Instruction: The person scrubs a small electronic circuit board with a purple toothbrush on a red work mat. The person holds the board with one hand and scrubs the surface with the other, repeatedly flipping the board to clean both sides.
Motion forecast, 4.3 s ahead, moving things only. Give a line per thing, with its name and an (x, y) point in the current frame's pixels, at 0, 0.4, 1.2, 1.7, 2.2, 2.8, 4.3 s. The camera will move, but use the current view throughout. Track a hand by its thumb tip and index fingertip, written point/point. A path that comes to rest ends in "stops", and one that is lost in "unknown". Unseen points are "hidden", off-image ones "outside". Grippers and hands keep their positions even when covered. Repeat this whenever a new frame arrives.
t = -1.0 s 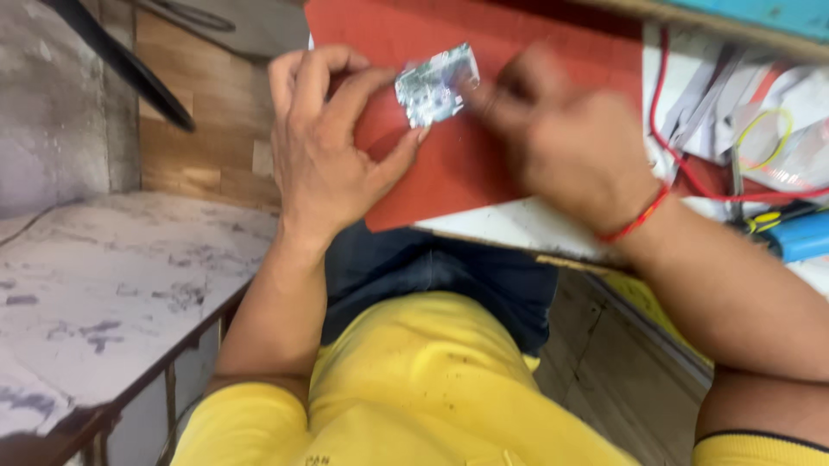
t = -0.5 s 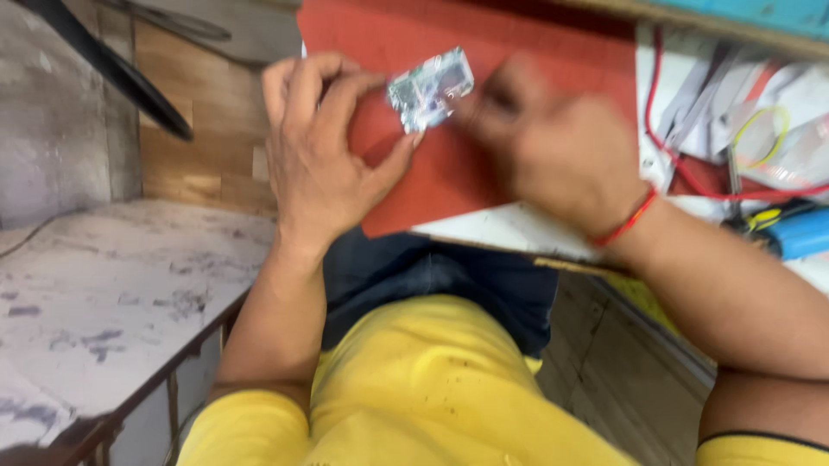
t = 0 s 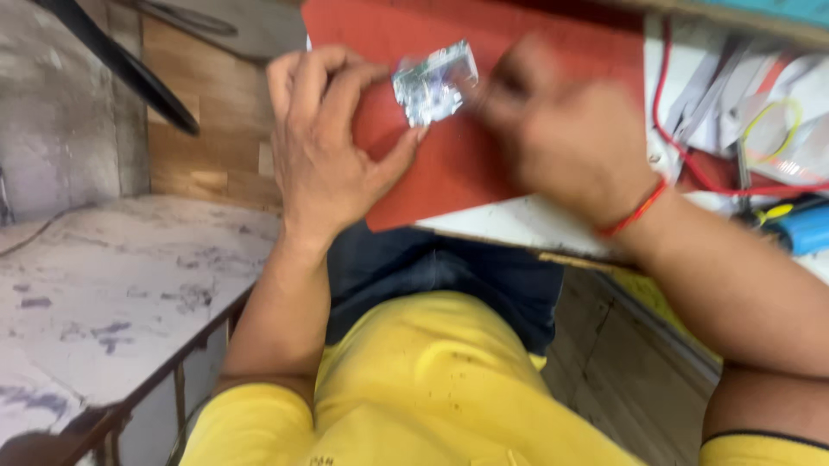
purple toothbrush: (469, 91) (461, 45) (472, 116) (428, 121) (462, 98) (475, 61) (429, 116)
right hand: (508, 123)/(463, 93) (513, 98)/(466, 51) (519, 166)/(484, 102) (495, 179)/(451, 112) (494, 159)/(466, 92) (527, 119)/(481, 75) (481, 176)/(445, 121)

